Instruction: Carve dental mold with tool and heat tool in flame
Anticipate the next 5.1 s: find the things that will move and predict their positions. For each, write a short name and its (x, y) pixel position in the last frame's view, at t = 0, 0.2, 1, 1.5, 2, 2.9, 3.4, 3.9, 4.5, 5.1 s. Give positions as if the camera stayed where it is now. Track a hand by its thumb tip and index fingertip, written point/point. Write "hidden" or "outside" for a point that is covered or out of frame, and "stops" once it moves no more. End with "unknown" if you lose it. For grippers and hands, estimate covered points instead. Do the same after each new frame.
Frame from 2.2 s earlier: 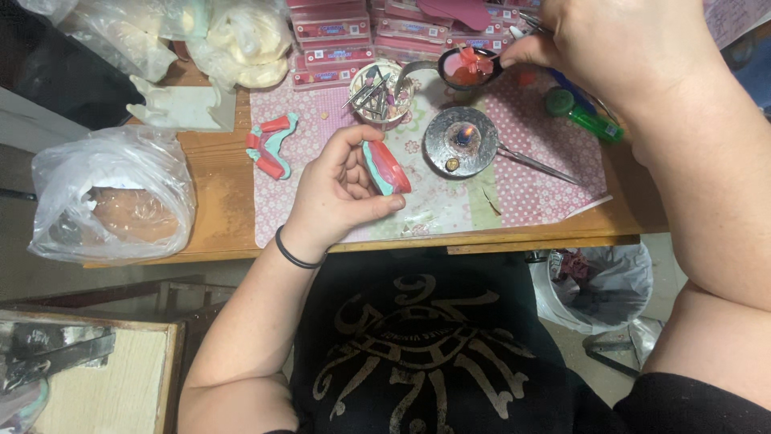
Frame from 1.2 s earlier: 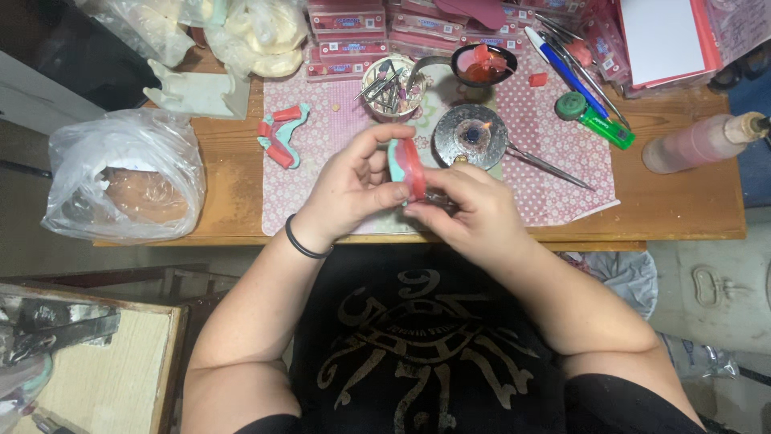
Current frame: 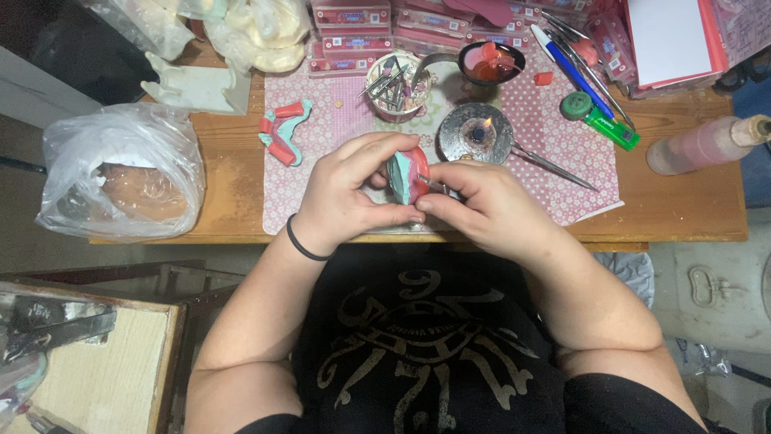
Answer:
teal dental cast with red wax rim and pink palate: (407, 175) (409, 179) (416, 190) (417, 186) (414, 180) (410, 168) (408, 165) (405, 160) (400, 156) (394, 147)
flat-handled steel scalpel: (436, 184) (456, 167) (440, 171) (444, 177) (443, 181) (435, 177) (433, 175) (430, 174) (426, 175) (418, 174)
left hand: (428, 222)/(415, 142) (424, 224)/(412, 144) (428, 234)/(427, 154) (428, 233)/(429, 151) (425, 227)/(420, 149) (423, 210)/(408, 138) (418, 204)/(403, 136) (415, 199)/(399, 135) (412, 193)/(394, 129) (404, 179)/(381, 121)
right hand: (421, 201)/(414, 187) (462, 170)/(449, 173) (429, 209)/(471, 195) (430, 203)/(477, 197) (428, 196)/(468, 192) (428, 189)/(464, 183) (416, 201)/(460, 182) (412, 197)/(454, 181) (410, 196)/(451, 184) (408, 186)/(439, 186)

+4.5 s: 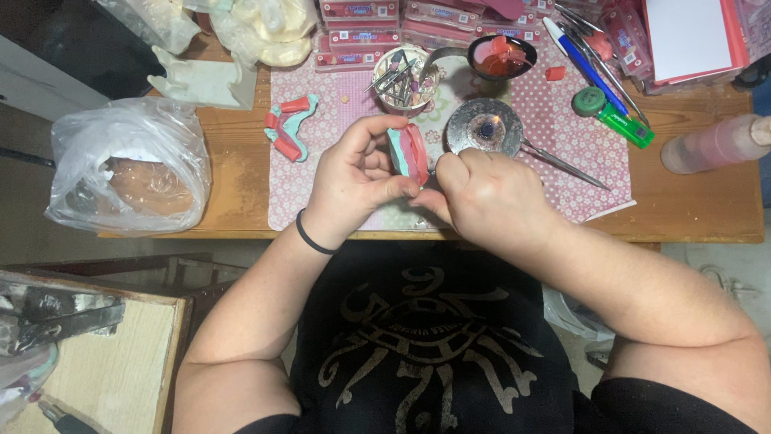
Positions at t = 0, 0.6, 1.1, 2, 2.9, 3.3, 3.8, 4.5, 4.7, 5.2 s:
teal dental cast with red wax rim and pink palate: (406, 152) (399, 143) (391, 136) (416, 171) (398, 151) (384, 142) (376, 128) (381, 135) stops
flat-handled steel scalpel: (432, 172) (424, 171) (420, 170) (440, 186) (532, 29) (599, 56) (558, 124) (579, 146) stops
left hand: (418, 191)/(400, 125) (409, 176)/(387, 116) (405, 161)/(378, 107) (427, 216)/(416, 144) (415, 188)/(390, 123) (403, 178)/(379, 104) (395, 171)/(360, 91) (405, 177)/(368, 90) stops
right hand: (416, 194)/(457, 181) (413, 183)/(446, 183) (412, 177)/(445, 190) (426, 190)/(425, 175) (536, 43)/(551, 41) (628, 73)/(621, 60) (569, 129)/(561, 116) (428, 236)/(431, 209) (430, 227)/(434, 223) (437, 222)/(443, 225)

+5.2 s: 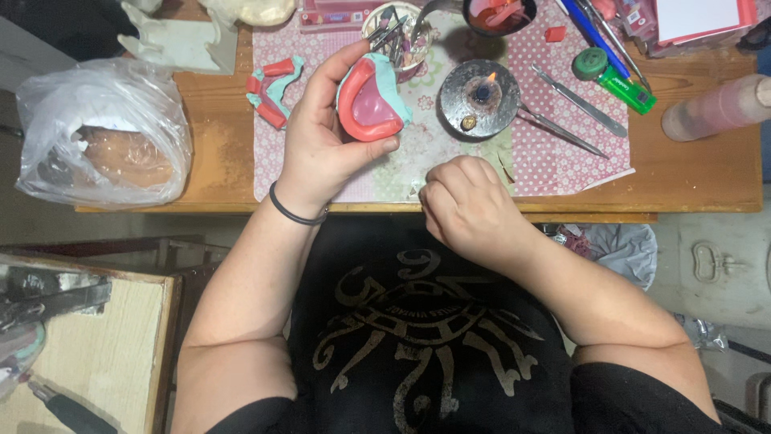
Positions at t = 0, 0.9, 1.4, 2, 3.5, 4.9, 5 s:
teal dental cast with red wax rim and pink palate: (372, 99) (386, 103) (398, 109) (407, 101) (409, 116) (420, 124) (420, 126)
slender metal wax spatula: (563, 133) (563, 133) (557, 122) (574, 96) (568, 87) (518, 103) (511, 112)
left hand: (399, 143)/(358, 48) (403, 138)/(368, 51) (416, 146)/(376, 52) (418, 145)/(383, 63) (419, 156)/(404, 66) (442, 161)/(422, 71) (441, 161)/(422, 73)
right hand: (429, 191)/(436, 194) (578, 10)/(606, 6) (562, 133)/(560, 131) (540, 99)/(532, 85) (560, 92)/(543, 87) (521, 122)/(506, 118) (503, 131)/(490, 124)

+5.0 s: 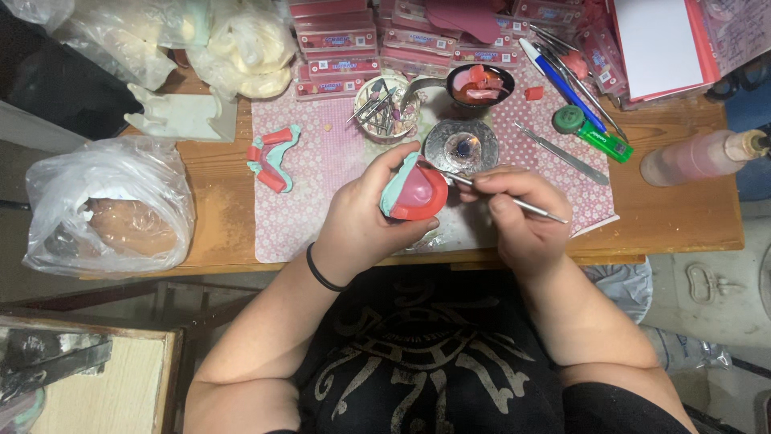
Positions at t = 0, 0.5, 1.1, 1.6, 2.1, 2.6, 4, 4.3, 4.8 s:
slender metal wax spatula: (499, 195) (497, 197) (539, 162) (541, 162) (533, 164) (503, 199) (502, 196) (502, 204) (507, 209)
right hand: (494, 196)/(481, 186) (493, 199)/(479, 188) (543, 153)/(524, 151) (543, 152)/(526, 151) (541, 159)/(518, 155) (490, 203)/(472, 190) (493, 203)/(474, 188) (494, 206)/(476, 193) (493, 213)/(477, 199)

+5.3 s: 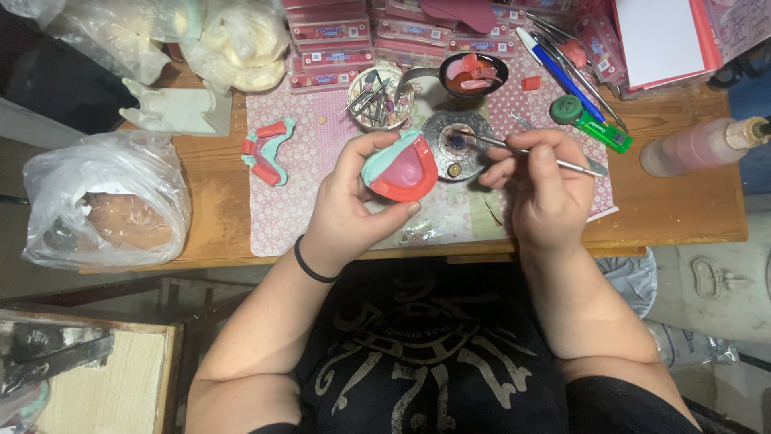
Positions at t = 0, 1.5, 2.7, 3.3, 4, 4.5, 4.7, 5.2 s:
teal dental cast with red wax rim and pink palate: (400, 169) (416, 173) (414, 170) stops
slender metal wax spatula: (528, 153) (552, 112) (466, 205) (465, 210) (466, 208) (457, 217) stops
left hand: (415, 204)/(390, 140) (420, 217)/(412, 147) (423, 209)/(406, 139) stops
right hand: (539, 147)/(512, 143) (565, 105)/(548, 101) (463, 217)/(445, 202) (463, 224)/(446, 210) (469, 228)/(449, 212) (451, 230)/(436, 214) (451, 228)/(435, 211) (459, 231)/(445, 214)

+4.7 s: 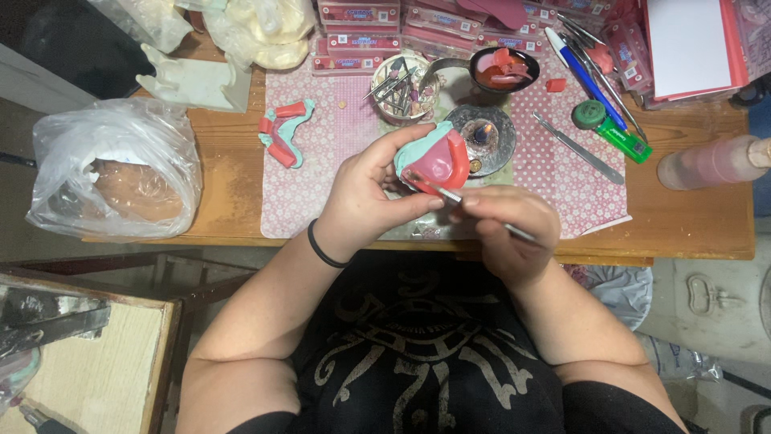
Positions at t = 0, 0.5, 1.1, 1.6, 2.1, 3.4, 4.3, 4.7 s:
teal dental cast with red wax rim and pink palate: (432, 158) (431, 159) (409, 143) (412, 152) (419, 158) (417, 148) stops
slender metal wax spatula: (479, 211) (481, 214) (615, 116) (587, 115) (515, 178) (561, 156) stops
left hand: (439, 204)/(427, 127) (439, 204)/(426, 128) (422, 185)/(407, 104) (422, 193)/(401, 111) (417, 197)/(414, 110) (423, 192)/(397, 94) (421, 192)/(396, 102) (422, 191)/(399, 106)
right hand: (474, 224)/(456, 206) (481, 228)/(465, 209) (622, 106)/(600, 101) (596, 105)/(573, 99) (517, 176)/(503, 172) (558, 142)/(540, 142) stops

